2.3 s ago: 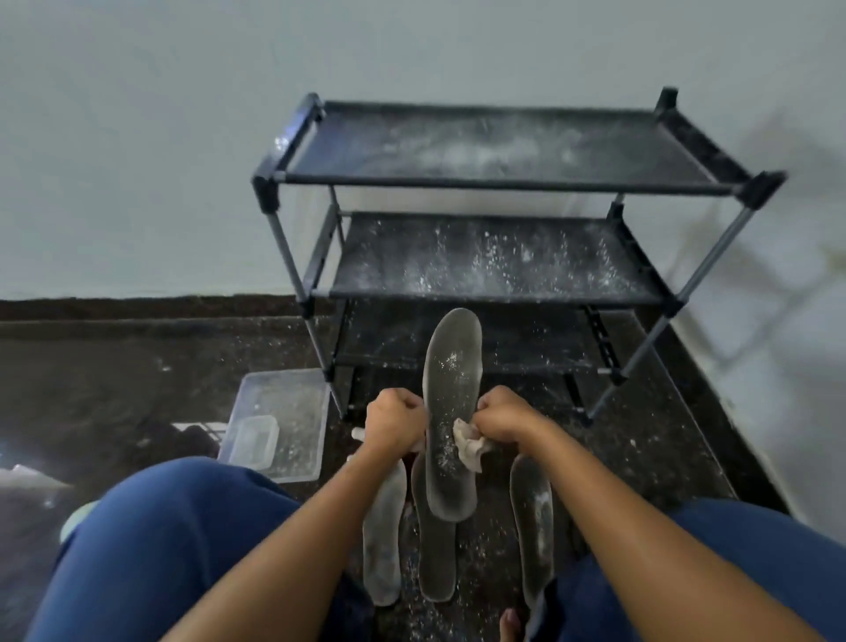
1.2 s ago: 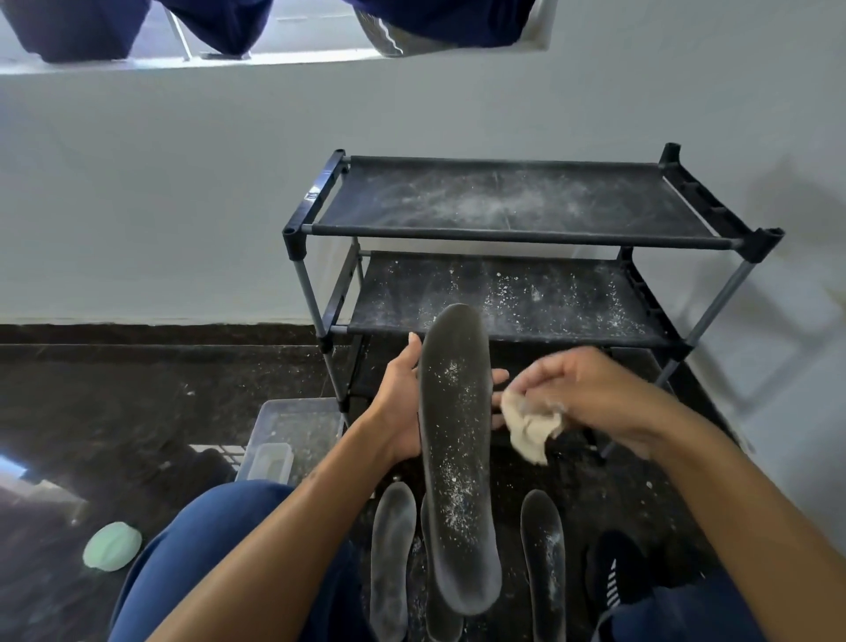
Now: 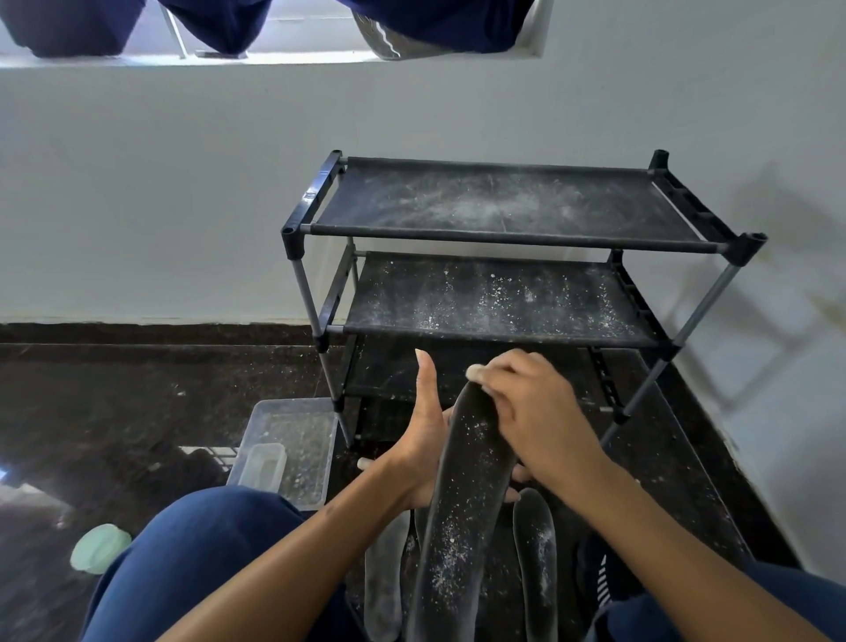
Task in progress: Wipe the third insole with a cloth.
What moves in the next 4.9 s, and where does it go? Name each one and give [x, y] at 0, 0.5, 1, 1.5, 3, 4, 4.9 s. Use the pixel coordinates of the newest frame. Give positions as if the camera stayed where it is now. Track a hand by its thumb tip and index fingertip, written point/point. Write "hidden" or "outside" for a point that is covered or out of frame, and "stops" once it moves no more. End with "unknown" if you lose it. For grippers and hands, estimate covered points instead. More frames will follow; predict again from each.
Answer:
dark grey insole: [467, 503] [461, 504] [455, 509] [453, 508] [458, 495] [463, 481] [460, 475]
small beige cloth: [476, 375] [458, 384] [444, 398] [435, 410] [445, 398] [450, 412] [474, 375]
left hand: [426, 352]/[535, 405] [423, 350]/[523, 400] [429, 350]/[515, 404] [410, 349]/[509, 408] [441, 374]/[471, 434] [436, 365]/[476, 425] [436, 358]/[505, 404]
right hand: [491, 388]/[469, 370] [476, 416]/[459, 392] [459, 425]/[442, 406] [453, 424]/[422, 403] [450, 410]/[440, 407] [450, 406]/[442, 404] [483, 388]/[467, 382]

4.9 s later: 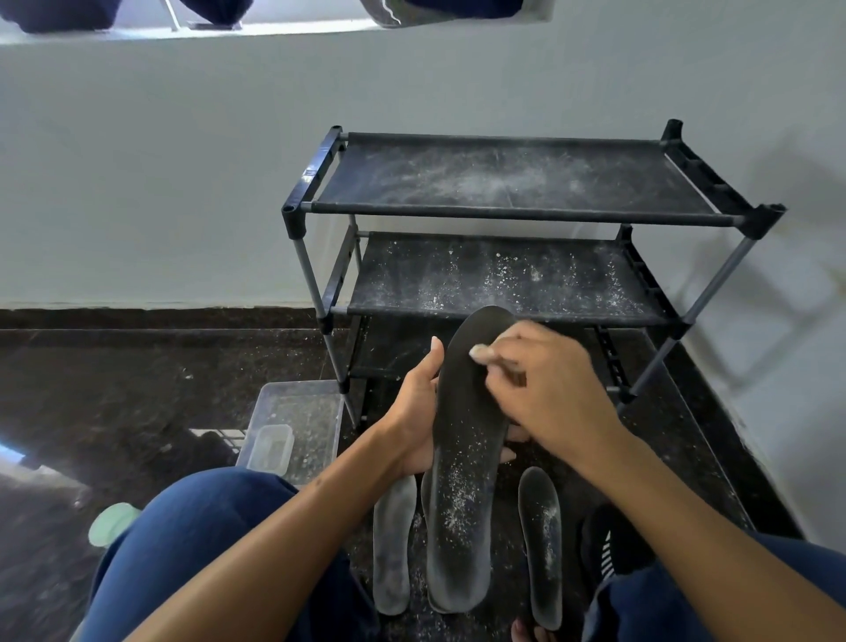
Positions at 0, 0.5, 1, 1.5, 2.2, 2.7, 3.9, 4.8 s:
dark grey insole: [467, 453] [471, 460] [469, 458] [467, 457] [468, 458] [467, 462] [465, 455] [450, 461]
small beige cloth: [480, 353] [494, 349] [495, 359] [521, 366] [482, 346] [471, 357] [495, 332] [437, 409]
left hand: [441, 336]/[512, 382] [450, 342]/[521, 387] [449, 339]/[518, 384] [452, 338]/[526, 399] [455, 340]/[529, 403] [460, 344]/[525, 399] [454, 353]/[514, 388] [446, 346]/[492, 384]
right hand: [490, 366]/[473, 360] [508, 362]/[487, 350] [510, 372]/[486, 364] [532, 374]/[523, 381] [503, 355]/[479, 352] [490, 370]/[470, 364] [509, 352]/[492, 331] [453, 415]/[440, 417]

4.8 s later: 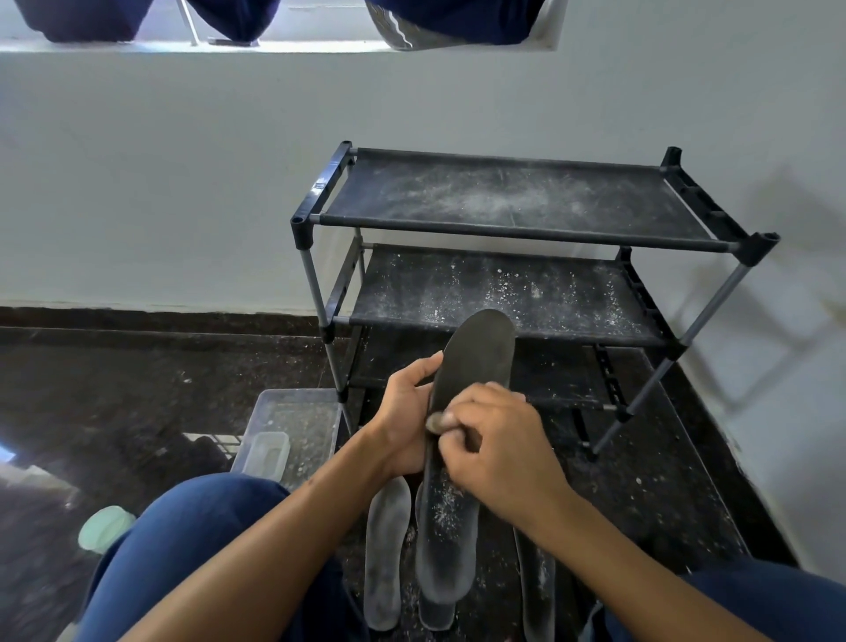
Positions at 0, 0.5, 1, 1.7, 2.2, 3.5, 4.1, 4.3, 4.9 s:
dark grey insole: [447, 474] [462, 440] [474, 443] [496, 411] [502, 399] [495, 382] [496, 375] [500, 373] [498, 384]
small beige cloth: [436, 422] [433, 438] [443, 433] [468, 441] [480, 425] [472, 430] [491, 366] [491, 370] [480, 445]
left hand: [447, 359]/[490, 399] [433, 348]/[494, 396] [446, 357]/[499, 397] [471, 336]/[534, 384] [478, 350]/[531, 376] [463, 325]/[529, 371] [468, 318]/[531, 361] [471, 322]/[532, 359] [462, 321]/[522, 354]
right hand: [452, 428]/[438, 430] [446, 445]/[434, 450] [446, 441]/[439, 448] [469, 448]/[462, 450] [481, 435]/[472, 437] [479, 436]/[471, 440] [500, 379]/[489, 373] [502, 388]/[486, 376] [484, 446]/[478, 447]

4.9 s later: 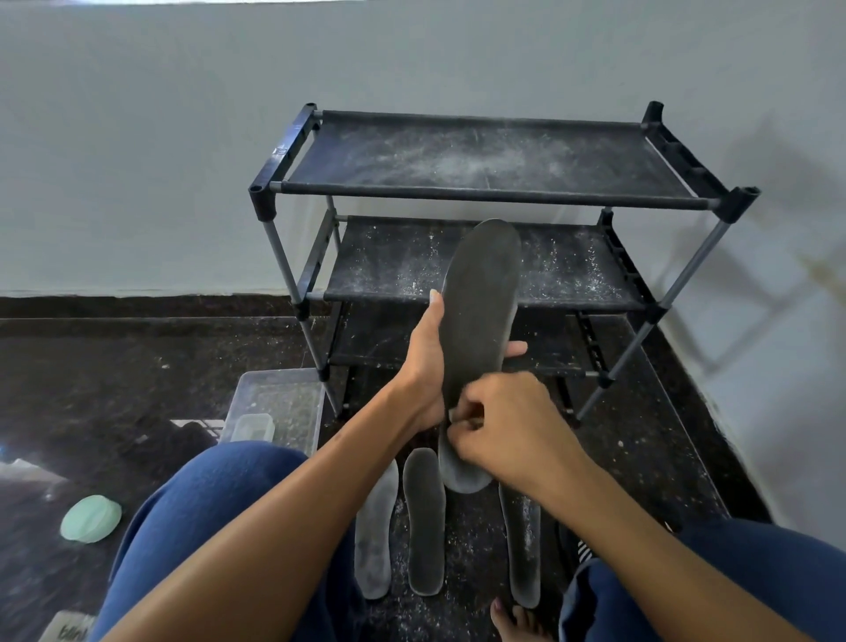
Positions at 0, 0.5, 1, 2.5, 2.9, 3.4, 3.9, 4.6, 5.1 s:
dark grey insole: [475, 353] [475, 349] [476, 349] [475, 295] [483, 297] [465, 285] [467, 277] [464, 263] [458, 263]
small beige cloth: [455, 416] [465, 377] [489, 342] [453, 413] [457, 344] [456, 402] [467, 387] [456, 403] [458, 408]
left hand: [435, 290]/[498, 322] [442, 297]/[500, 336] [456, 302]/[504, 340] [436, 276]/[514, 303] [450, 278]/[518, 317] [426, 265]/[508, 299] [428, 263]/[507, 294] [421, 261]/[502, 295] [416, 259]/[497, 293]
right hand: [458, 417]/[453, 418] [469, 385]/[463, 383] [498, 351]/[484, 343] [453, 423]/[448, 422] [465, 358]/[452, 356] [456, 414]/[454, 414] [471, 399]/[470, 406] [469, 415]/[456, 416] [466, 413]/[462, 412]

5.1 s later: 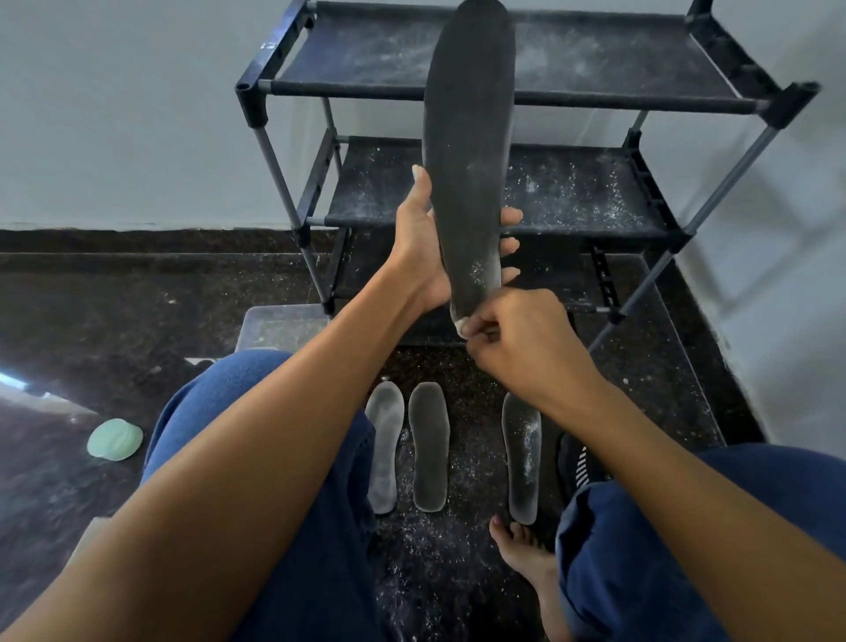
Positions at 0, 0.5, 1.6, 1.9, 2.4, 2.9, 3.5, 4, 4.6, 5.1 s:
dark grey insole: [468, 169] [482, 191] [469, 178] [459, 183] [459, 182] [474, 175] [463, 174] [451, 165] [475, 172] [480, 178]
small beige cloth: [464, 327] [483, 319] [461, 297] [463, 327] [493, 307] [486, 263] [486, 297] [501, 298] [470, 291] [472, 279]
left hand: [421, 166]/[510, 205] [446, 165]/[515, 205] [424, 167]/[503, 200] [409, 172]/[498, 202] [417, 164]/[496, 201] [440, 165]/[508, 211] [422, 171]/[507, 210] [397, 166]/[505, 191] [419, 171]/[522, 202] [427, 165]/[525, 206]
right hand: [472, 332]/[467, 332] [492, 315]/[488, 319] [472, 315]/[456, 305] [476, 333]/[469, 335] [495, 311]/[488, 310] [492, 268]/[487, 254] [492, 293]/[486, 296] [508, 280]/[504, 284] [475, 272]/[470, 273] [469, 271]/[464, 269]

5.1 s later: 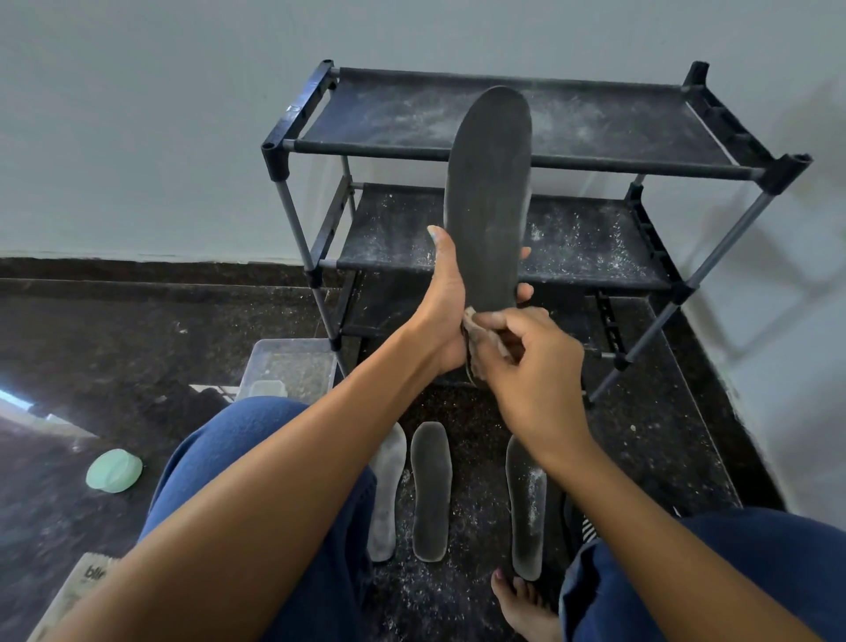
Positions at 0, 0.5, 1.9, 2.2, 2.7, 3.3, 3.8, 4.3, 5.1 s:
dark grey insole: [486, 236] [488, 234] [493, 238] [476, 235] [498, 244] [512, 268] [489, 310] [510, 348] [504, 364]
small beige cloth: [477, 334] [479, 361] [491, 355] [505, 329] [512, 304] [522, 277] [506, 315] [537, 272] [541, 316]
left hand: [437, 224]/[530, 262] [436, 221]/[531, 251] [450, 227]/[529, 262] [431, 221]/[507, 257] [453, 228]/[526, 285] [470, 245]/[542, 280] [433, 221]/[525, 261] [482, 249]/[562, 291] [493, 262]/[563, 311]
right hand: [474, 326]/[470, 323] [480, 348]/[474, 339] [495, 373]/[492, 369] [511, 339]/[506, 330] [524, 286]/[521, 282] [525, 287]/[525, 274] [515, 313]/[495, 296] [546, 272]/[540, 261] [557, 312]/[543, 304]

